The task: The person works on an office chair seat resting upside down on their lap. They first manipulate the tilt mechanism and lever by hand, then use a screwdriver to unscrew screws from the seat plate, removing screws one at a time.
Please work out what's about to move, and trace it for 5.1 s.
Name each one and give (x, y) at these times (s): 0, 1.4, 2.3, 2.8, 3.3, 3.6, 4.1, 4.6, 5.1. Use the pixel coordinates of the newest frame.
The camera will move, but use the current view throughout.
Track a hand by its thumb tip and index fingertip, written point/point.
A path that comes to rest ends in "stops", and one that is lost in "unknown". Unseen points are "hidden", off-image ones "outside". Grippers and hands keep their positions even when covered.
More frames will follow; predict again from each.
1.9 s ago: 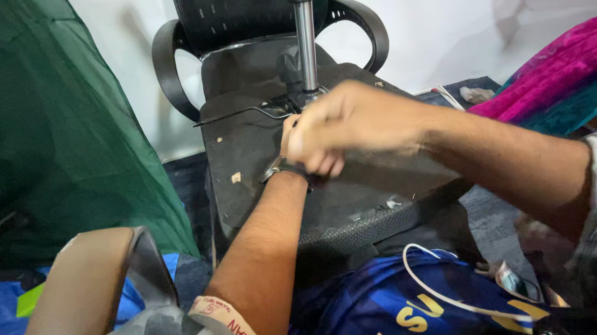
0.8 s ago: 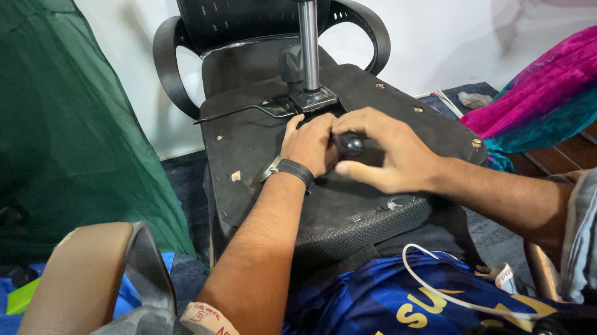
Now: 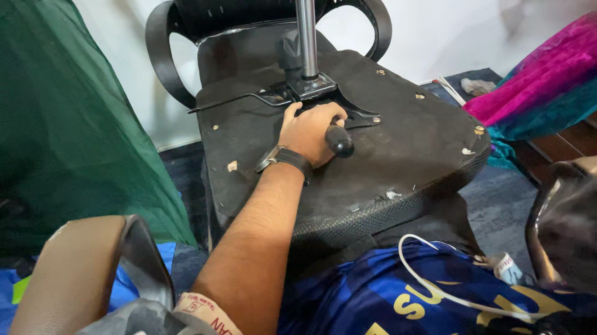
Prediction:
black-handled screwdriver: (338, 139) (340, 139) (354, 125) (355, 126) (349, 130) (356, 126) (361, 123) (363, 124) (353, 129)
left hand: (338, 127)/(342, 122) (337, 128)/(343, 122) (342, 126)/(336, 111) (341, 129)/(335, 109) (341, 131)/(339, 118) (337, 135)/(342, 115) (343, 128)/(338, 119) stops
right hand: (362, 121)/(352, 88) (377, 108)/(367, 98) (347, 141)/(346, 113) (350, 142)/(348, 112) (347, 149)/(337, 117) (338, 139)/(352, 112) (359, 140)/(362, 108) (361, 139)/(357, 112) (351, 152)/(351, 113)

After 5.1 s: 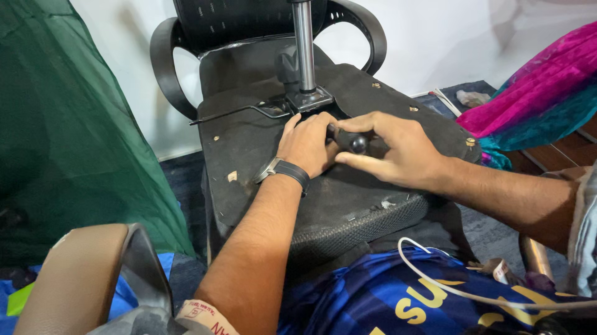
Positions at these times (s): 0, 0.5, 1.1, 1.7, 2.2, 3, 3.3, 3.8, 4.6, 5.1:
black-handled screwdriver: (348, 140) (348, 147) (342, 158) (344, 150) (341, 157) (351, 141) (352, 149) (356, 137) (358, 152) (351, 148)
right hand: (345, 162)/(345, 125) (339, 171)/(344, 131) (343, 179)/(331, 143) (339, 175)/(342, 136) (342, 176)/(326, 147) (340, 160)/(358, 131) (346, 166)/(334, 140) (344, 149)/(349, 130) (356, 169)/(339, 153) (357, 166)/(339, 138)

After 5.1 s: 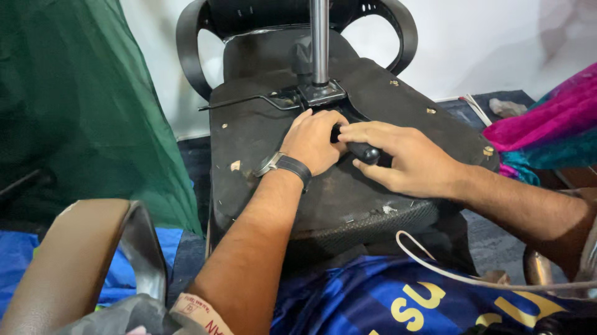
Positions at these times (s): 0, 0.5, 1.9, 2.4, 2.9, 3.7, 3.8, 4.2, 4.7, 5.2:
black-handled screwdriver: (356, 147) (360, 144) (351, 145) (428, 59) (431, 57) (424, 60) (427, 61) (439, 77) (400, 69) (397, 79)
left hand: (344, 143)/(345, 127) (350, 144)/(347, 126) (340, 137)/(343, 116) (390, 104)/(391, 95) (401, 108)/(401, 104) (403, 110)/(392, 109) (406, 114)/(392, 113) (404, 116)/(405, 105) (398, 117)/(394, 114) (395, 118)/(393, 117)
right hand: (358, 167)/(342, 136) (357, 169)/(346, 137) (338, 163)/(337, 124) (419, 61)/(432, 41) (419, 59)/(432, 37) (464, 18)/(438, 11) (473, 4)/(433, 35) (489, 13)/(450, 67) (391, 92)/(398, 65) (391, 106)/(389, 81)

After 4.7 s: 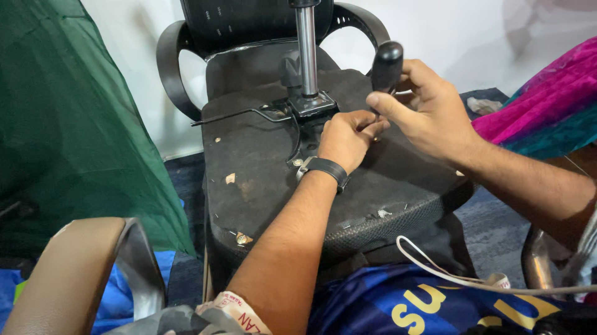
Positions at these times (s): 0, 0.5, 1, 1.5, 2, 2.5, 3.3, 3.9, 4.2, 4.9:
black-handled screwdriver: (384, 80) (382, 89) (382, 77) (390, 74) (394, 66) (385, 65) (393, 68) (390, 68) stops
right hand: (378, 102)/(382, 77) (378, 115)/(375, 92) (381, 96)/(372, 78) (382, 93)/(375, 72) (386, 84)/(382, 66) (381, 89)/(382, 67) (382, 94)/(379, 80) (380, 94)/(383, 74) (385, 90)/(381, 77) (386, 88)/(379, 73)

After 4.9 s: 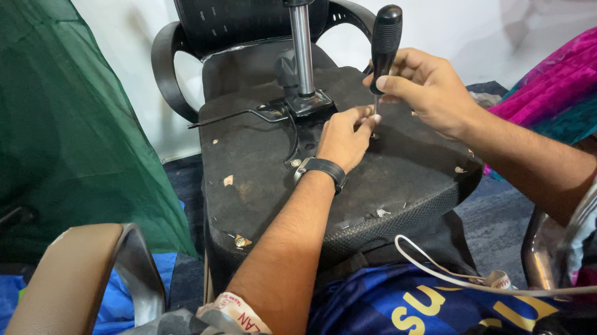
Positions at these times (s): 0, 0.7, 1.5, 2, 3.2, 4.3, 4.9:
black-handled screwdriver: (382, 63) (378, 69) (388, 61) (372, 62) (380, 58) (371, 60) (374, 56)
right hand: (382, 85)/(374, 70) (372, 95)/(368, 80) (375, 90)/(370, 80) (377, 83)/(369, 74) (377, 100)/(369, 101) (373, 104)/(364, 107) (372, 100)/(358, 101)

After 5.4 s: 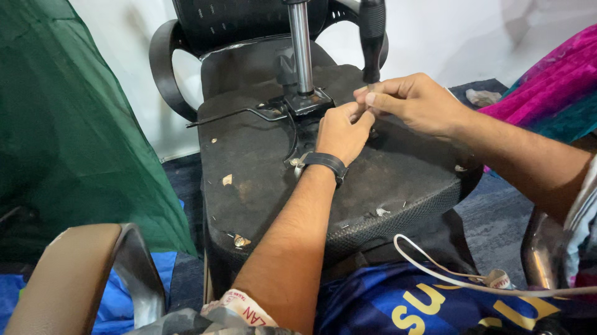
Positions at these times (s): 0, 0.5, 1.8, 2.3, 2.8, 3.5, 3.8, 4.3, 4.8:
black-handled screwdriver: (372, 56) (375, 54) (380, 53) (377, 53) (379, 52) (368, 55) (369, 55) (365, 67) (429, 24)
small metal screw: (373, 131) (372, 132) (373, 133) (373, 132) (373, 131) (375, 131) (384, 132) (399, 133) (414, 135)
left hand: (376, 110)/(370, 110) (375, 112)/(369, 112) (379, 116)/(373, 113) (373, 113)/(371, 110) (371, 113)/(373, 112) (372, 115)/(371, 113) (373, 116)/(372, 112) (382, 121)/(380, 112) (386, 124)/(382, 115)
right hand: (370, 99)/(358, 100) (372, 98)/(368, 95) (373, 95)/(374, 94) (374, 96)/(369, 93) (375, 92)/(366, 95) (371, 91)/(360, 97) (372, 96)/(368, 98) (387, 79)/(385, 85) (439, 29)/(423, 36)

